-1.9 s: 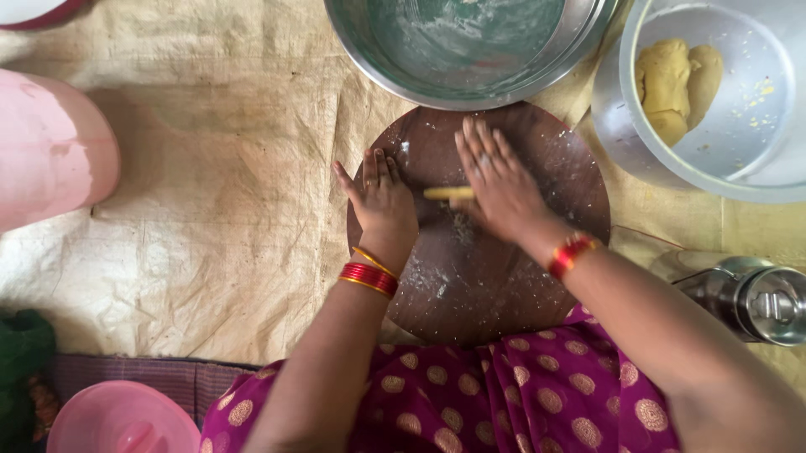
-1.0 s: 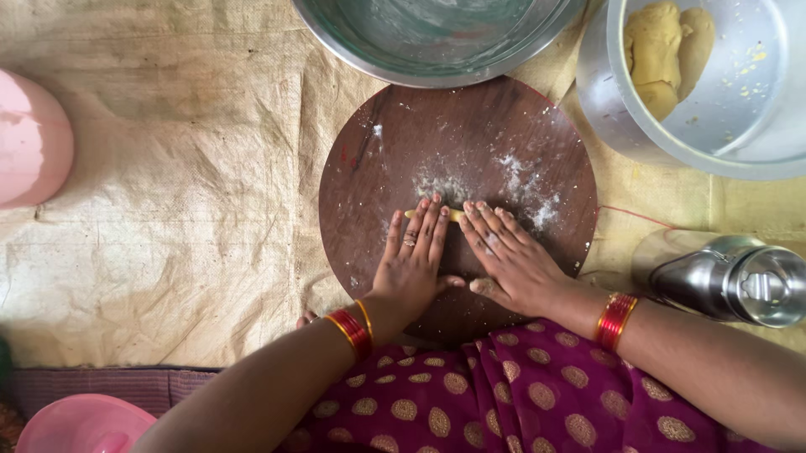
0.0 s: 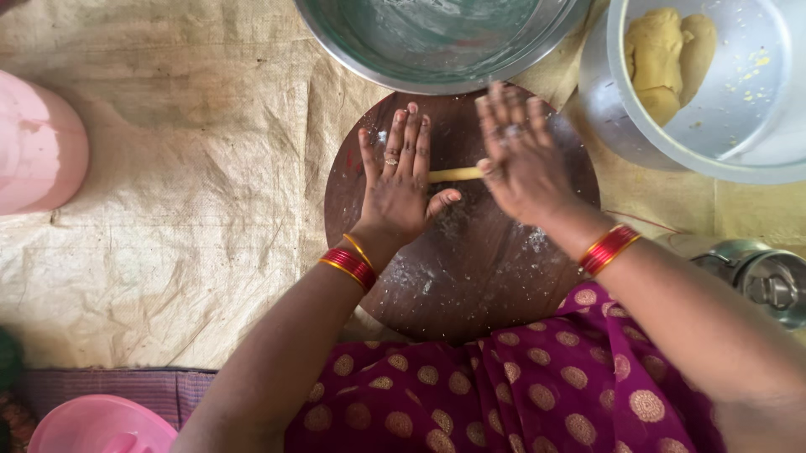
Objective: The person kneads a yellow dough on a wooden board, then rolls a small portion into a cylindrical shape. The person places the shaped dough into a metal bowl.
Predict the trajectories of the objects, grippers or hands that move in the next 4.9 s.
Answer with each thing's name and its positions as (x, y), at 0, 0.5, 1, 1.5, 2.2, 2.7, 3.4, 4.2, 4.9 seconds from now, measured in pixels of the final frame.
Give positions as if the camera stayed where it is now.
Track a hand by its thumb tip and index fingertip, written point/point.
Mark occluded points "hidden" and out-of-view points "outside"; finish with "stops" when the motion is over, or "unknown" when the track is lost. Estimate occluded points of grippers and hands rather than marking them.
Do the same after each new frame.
thin yellow dough roll: (462, 174) (475, 210) (477, 210) (471, 184) (467, 210) (464, 176) (462, 167) (469, 201) (456, 163)
left hand: (467, 191)/(426, 116) (491, 285)/(461, 206) (463, 287)/(443, 208) (459, 238)/(429, 161) (421, 225)/(421, 200) (467, 202)/(453, 135) (455, 195)/(419, 126) (437, 239)/(401, 168) (373, 212)/(340, 130)
right hand: (480, 164)/(486, 95) (465, 275)/(477, 205) (484, 271)/(491, 204) (491, 210)/(505, 143) (512, 219)/(507, 197) (456, 197)/(462, 136) (472, 174)/(489, 112) (497, 243)/(494, 180) (406, 181)/(427, 113)

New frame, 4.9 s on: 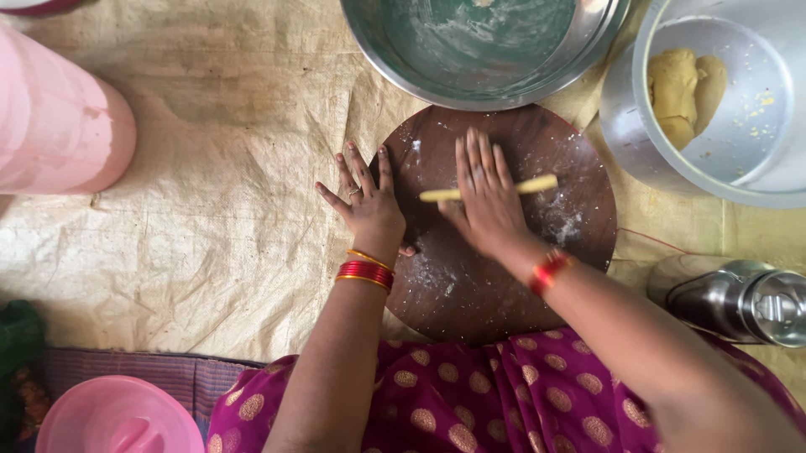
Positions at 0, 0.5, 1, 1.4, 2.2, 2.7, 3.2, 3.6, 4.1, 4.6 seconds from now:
thin yellow dough roll: (489, 190) (482, 190) (485, 214) (489, 228) (500, 238) (496, 223) (496, 202) (497, 206) (503, 225) (509, 231)
left hand: (401, 231)/(379, 152) (394, 218)/(390, 154) (397, 218)/(393, 152) (394, 210)/(396, 150) (394, 215)/(399, 153) (394, 211)/(398, 150) (394, 212)/(402, 153) (396, 218)/(400, 155) (390, 215)/(402, 154) (404, 224)/(405, 152)
right hand: (440, 203)/(465, 143) (435, 189)/(452, 135) (444, 239)/(452, 185) (449, 276)/(461, 217) (504, 290)/(514, 224) (514, 263)/(522, 199) (510, 222)/(524, 160) (525, 217)/(534, 155) (540, 252)/(543, 188) (539, 277)/(544, 219)

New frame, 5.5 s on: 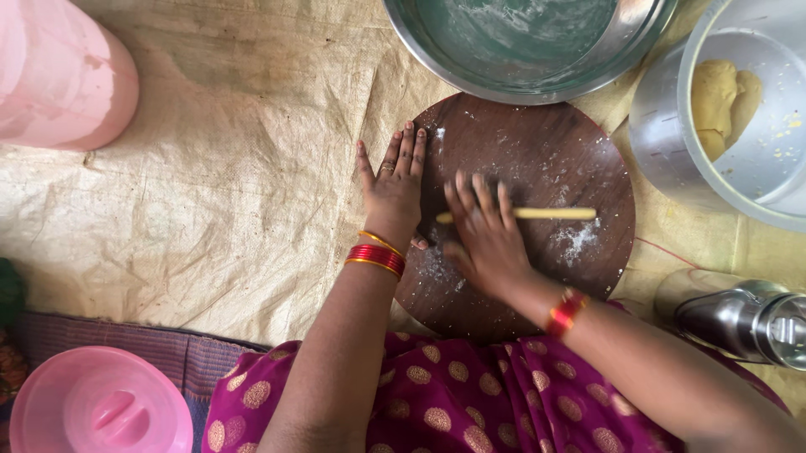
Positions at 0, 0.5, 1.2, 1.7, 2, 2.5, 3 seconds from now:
thin yellow dough roll: (516, 214) (517, 227) (517, 204) (510, 211) (516, 180) (520, 199) (527, 215)
left hand: (408, 197)/(420, 131) (412, 203)/(423, 132) (408, 191)/(426, 129) (511, 286)/(509, 191) (509, 214)/(483, 133) (504, 230)/(475, 153) (498, 267)/(468, 191)
right hand: (442, 248)/(453, 188) (438, 282)/(446, 217) (435, 218)/(438, 168) (498, 264)/(501, 212) (498, 195)/(510, 139) (515, 225)/(527, 170) (535, 260)/(549, 199)

